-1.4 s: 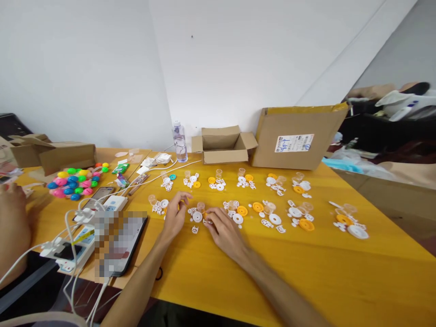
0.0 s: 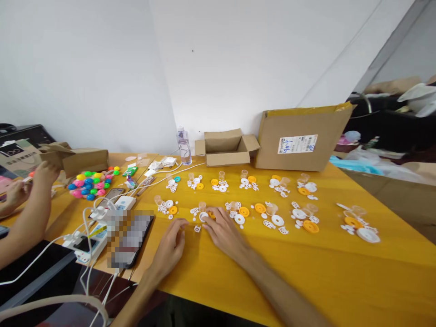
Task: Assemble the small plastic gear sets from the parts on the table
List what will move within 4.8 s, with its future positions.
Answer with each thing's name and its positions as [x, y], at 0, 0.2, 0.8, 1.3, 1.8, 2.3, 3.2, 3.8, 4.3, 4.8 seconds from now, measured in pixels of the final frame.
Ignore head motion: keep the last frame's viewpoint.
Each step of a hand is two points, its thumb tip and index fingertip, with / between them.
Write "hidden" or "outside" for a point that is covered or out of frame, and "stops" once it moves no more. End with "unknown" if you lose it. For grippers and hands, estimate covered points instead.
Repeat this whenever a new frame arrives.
orange round gear base: [211, 215] [212, 215] hidden hidden [214, 214] [206, 219] [204, 230] [206, 227] [206, 229] [212, 238]
left hand: [182, 232]/[191, 224] [194, 216]/[201, 209] [203, 206]/[204, 195] [194, 216]/[201, 202] [194, 215]/[201, 204] [194, 215]/[202, 205] [189, 209]/[196, 200] [192, 208]/[191, 214] [195, 206]/[194, 215] [208, 225]/[207, 231]
right hand: [206, 224]/[201, 224] [208, 224]/[200, 222] [206, 223]/[198, 214] [218, 220]/[205, 214] [214, 216]/[209, 217] [210, 222]/[205, 223] [205, 234]/[205, 236] [207, 231]/[206, 234] [207, 233]/[206, 235] [215, 245]/[212, 245]

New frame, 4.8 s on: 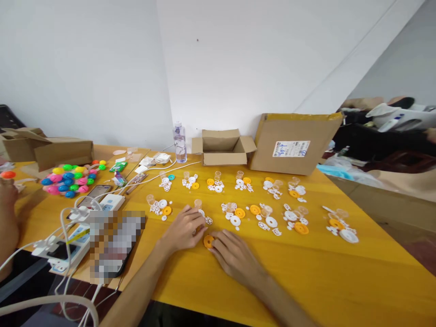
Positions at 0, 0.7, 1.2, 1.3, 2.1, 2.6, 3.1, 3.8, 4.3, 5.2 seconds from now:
orange round gear base: [208, 241] [210, 241] [203, 229] [202, 228] [203, 231] [205, 235] stops
small white perforated plate: [193, 231] [193, 231] [193, 231] [193, 231] [193, 231] [193, 230] hidden hidden [196, 221] [197, 219]
left hand: [204, 227]/[203, 234] [198, 219]/[198, 226] [193, 211]/[193, 219] [192, 211]/[192, 218] [195, 213]/[195, 221] [197, 230]/[197, 230] [194, 230]/[196, 232] [191, 225]/[197, 228] [195, 223]/[200, 219] [195, 218]/[197, 219]
right hand: [212, 248]/[208, 248] [212, 247]/[209, 248] [206, 233]/[202, 232] [204, 232]/[201, 231] [204, 235]/[201, 235] [206, 238]/[203, 237] [207, 239]/[204, 238] [215, 228]/[206, 224] [217, 226]/[207, 222] [216, 227]/[209, 230]

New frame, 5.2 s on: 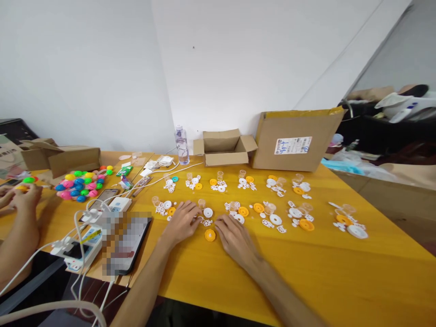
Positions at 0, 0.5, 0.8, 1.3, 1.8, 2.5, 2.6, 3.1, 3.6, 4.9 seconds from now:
left hand: [199, 217]/[201, 219] [196, 212]/[198, 216] [186, 211]/[193, 211] [192, 216]/[200, 218] [189, 214]/[200, 214] [189, 215]/[194, 216] [191, 216]/[193, 218] [194, 216]/[195, 220] [196, 217]/[196, 221] [211, 221]/[209, 228]
right hand: [220, 226]/[213, 229] [225, 231]/[201, 221] [224, 230]/[199, 220] [222, 229]/[198, 222] [225, 228]/[201, 216] [226, 230]/[203, 217] [226, 230]/[204, 218] [226, 230]/[203, 219] [227, 231]/[204, 219] [213, 223]/[210, 230]

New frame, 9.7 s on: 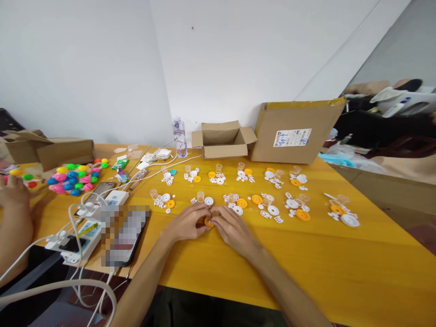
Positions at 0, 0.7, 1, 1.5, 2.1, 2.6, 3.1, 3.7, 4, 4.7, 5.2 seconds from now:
left hand: [208, 227]/[210, 226] [209, 228]/[210, 226] [209, 227]/[210, 226] [208, 227]/[211, 225] [193, 216]/[198, 213] [193, 214]/[196, 218] [201, 218]/[201, 223] [198, 217]/[200, 223] [200, 219]/[202, 222] [198, 219]/[201, 226] [199, 220]/[203, 223]

